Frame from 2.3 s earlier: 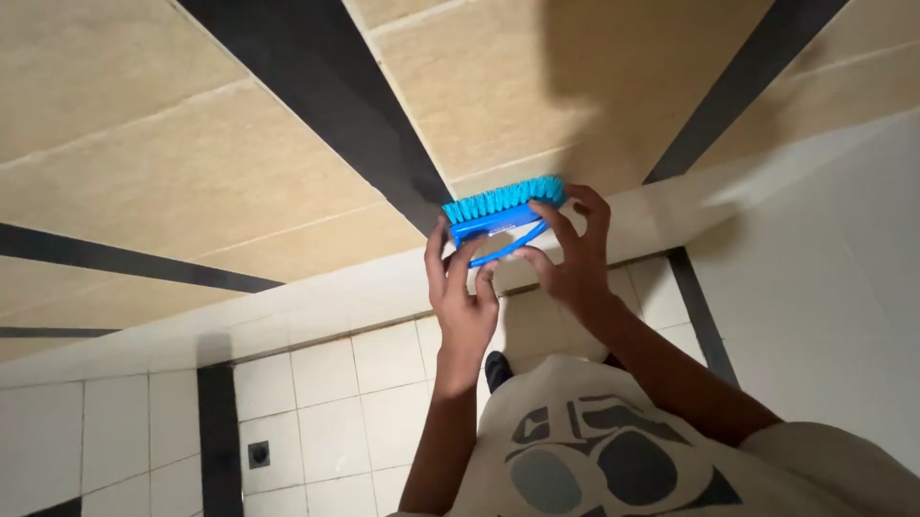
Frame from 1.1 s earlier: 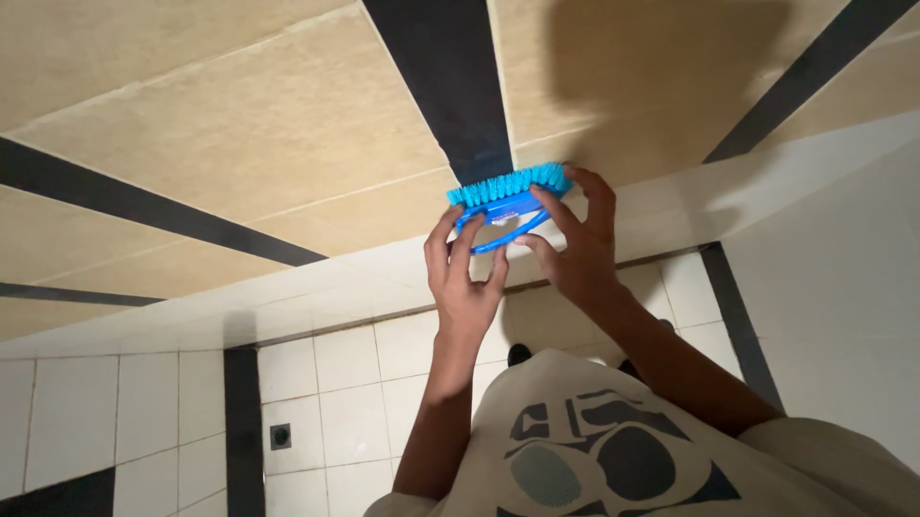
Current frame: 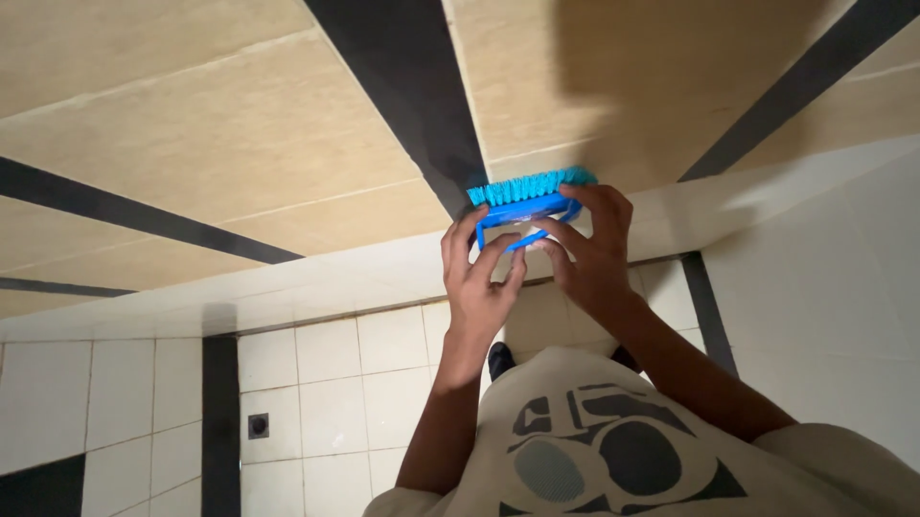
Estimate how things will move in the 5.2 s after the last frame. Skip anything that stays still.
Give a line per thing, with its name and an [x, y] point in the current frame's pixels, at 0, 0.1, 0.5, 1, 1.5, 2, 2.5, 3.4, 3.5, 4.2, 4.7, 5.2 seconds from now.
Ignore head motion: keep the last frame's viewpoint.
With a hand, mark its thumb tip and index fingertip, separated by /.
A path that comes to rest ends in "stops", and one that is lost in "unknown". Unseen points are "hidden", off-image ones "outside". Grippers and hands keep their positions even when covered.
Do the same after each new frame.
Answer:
blue scrub brush: [529, 207] [529, 207] [519, 215] [507, 223] [508, 227] [508, 194] [497, 176] [509, 193] [510, 192] [496, 171] [504, 158] [503, 161]
left hand: [519, 252]/[513, 236] [519, 251]/[515, 236] [511, 256]/[504, 232] [500, 261]/[496, 240] [501, 264]/[499, 249] [499, 240]/[497, 222] [492, 224]/[481, 212] [498, 239]/[482, 229] [497, 238]/[480, 229] [485, 221]/[463, 208] [491, 208]/[470, 192] [488, 210]/[465, 193]
right hand: [542, 242]/[541, 223] [542, 242]/[540, 225] [533, 245]/[528, 236] [521, 254]/[518, 244] [517, 254]/[521, 245] [517, 227]/[523, 219] [518, 212]/[516, 197] [544, 228]/[537, 209] [544, 225]/[537, 207] [532, 203]/[528, 185] [540, 193]/[535, 172] [538, 196]/[534, 174]

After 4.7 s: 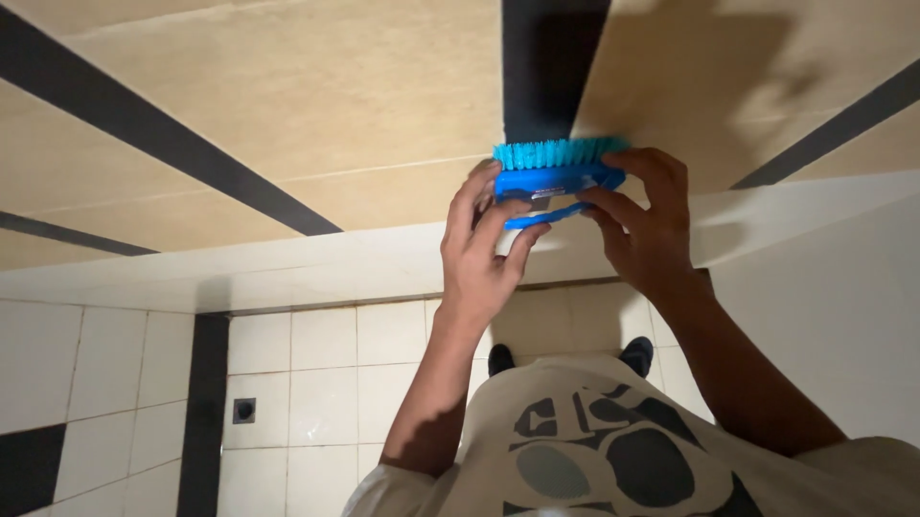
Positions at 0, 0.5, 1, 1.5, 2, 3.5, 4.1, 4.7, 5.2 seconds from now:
blue scrub brush: [558, 177] [556, 180] [561, 180] [614, 176] [694, 165] [846, 157] [919, 122] [869, 136] [877, 123]
left hand: [543, 225]/[526, 207] [539, 226]/[522, 208] [543, 225]/[525, 206] [600, 224]/[583, 210] [672, 216]/[660, 203] [819, 204]/[807, 190] [883, 179]/[870, 165] [836, 188]/[826, 177] [859, 176]/[847, 161]
right hand: [584, 213]/[586, 192] [582, 215]/[584, 194] [587, 213]/[587, 196] [637, 209]/[645, 190] [711, 200]/[726, 184] [860, 190]/[886, 167] outside [885, 169]/[912, 146] [887, 157]/[910, 139]

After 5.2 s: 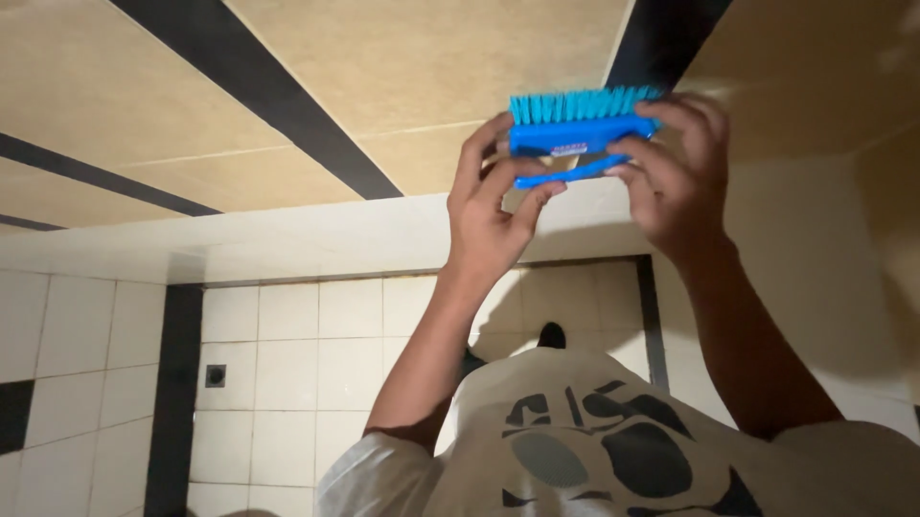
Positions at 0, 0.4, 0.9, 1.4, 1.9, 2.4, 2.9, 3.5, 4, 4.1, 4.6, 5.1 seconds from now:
blue scrub brush: [582, 132] [577, 123] [530, 129] [452, 138] [429, 145] [436, 159] [418, 163] [449, 178] [499, 209] [507, 220] [511, 266] [474, 288]
left hand: [559, 184]/[540, 169] [550, 180]/[531, 167] [509, 185]/[489, 169] [434, 191]/[412, 179] [412, 196]/[386, 165] [415, 208]/[400, 185] [400, 207]/[401, 197] [436, 224]/[440, 208] [495, 258]/[495, 247] [508, 265]/[504, 251] [537, 305]/[529, 288] [499, 328]/[486, 306]
right hand: [616, 165]/[620, 148] [617, 155]/[617, 142] [566, 159]/[567, 143] [486, 167]/[484, 151] [474, 175]/[466, 160] [477, 192]/[470, 168] [449, 193]/[445, 174] [468, 202]/[470, 154] [508, 235]/[528, 171] [514, 246]/[531, 180] [536, 283]/[536, 224] [500, 304]/[499, 287]

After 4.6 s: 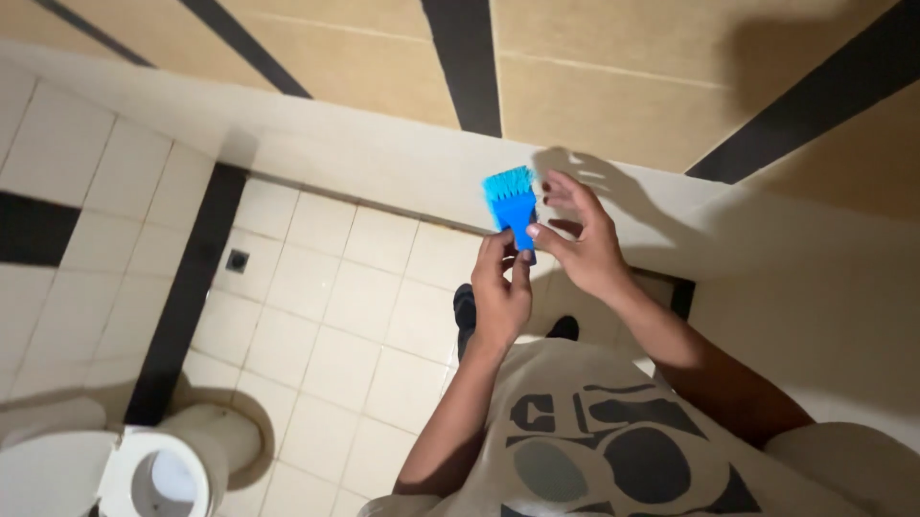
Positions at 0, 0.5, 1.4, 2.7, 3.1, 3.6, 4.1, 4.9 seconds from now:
blue scrub brush: [513, 207] [470, 216] [315, 229] [456, 40] [468, 89] [445, 54] [436, 29] [450, 49]
left hand: [525, 251]/[523, 232] [482, 261]/[476, 236] [314, 268]/[307, 244] [448, 95]/[447, 68] [459, 131]/[458, 123] [438, 101]/[437, 94] [429, 81]/[428, 61] [442, 99]/[422, 45]
right hand: [532, 232]/[552, 174] [491, 241]/[495, 225] [329, 259]/[329, 246] [458, 99]/[467, 77] [470, 129]/[476, 117] [446, 101]/[450, 82] [444, 85]/[451, 66] [461, 96]/[487, 54]

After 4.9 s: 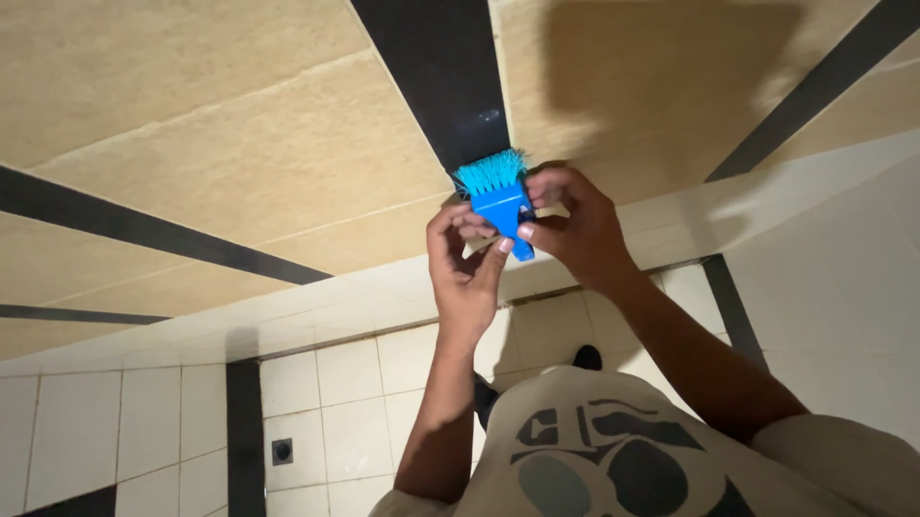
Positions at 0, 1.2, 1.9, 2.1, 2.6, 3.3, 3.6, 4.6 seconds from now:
blue scrub brush: [497, 198] [509, 212] [511, 184] [517, 184] [512, 210] [512, 214] [513, 225] [439, 240]
left hand: [509, 242]/[471, 208] [516, 249]/[488, 215] [517, 226]/[487, 187] [524, 229]/[490, 186] [521, 248]/[493, 215] [528, 257]/[495, 219] [528, 265]/[501, 230] [458, 279]/[424, 247]
right hand: [524, 232]/[533, 188] [531, 241]/[539, 200] [533, 223]/[544, 170] [538, 218]/[548, 173] [533, 240]/[544, 208] [529, 238]/[538, 208] [529, 247]/[537, 219] [458, 266]/[463, 230]

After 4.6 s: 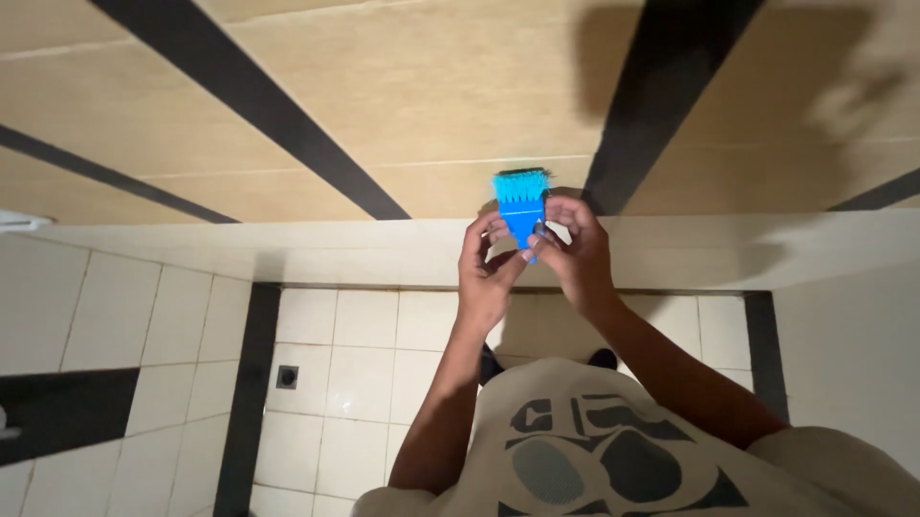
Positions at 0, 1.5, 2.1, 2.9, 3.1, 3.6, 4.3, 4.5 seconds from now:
blue scrub brush: [522, 210] [346, 219] [364, 225] [500, 341] [557, 433] outside outside outside
left hand: [531, 254]/[505, 213] [354, 258]/[328, 222] [362, 262]/[348, 226] [483, 386]/[480, 338] [530, 474]/[529, 421] outside outside outside
right hand: [533, 240]/[548, 206] [362, 247]/[371, 212] [371, 255]/[386, 224] [499, 377]/[528, 348] [550, 467]/[580, 444] outside outside outside

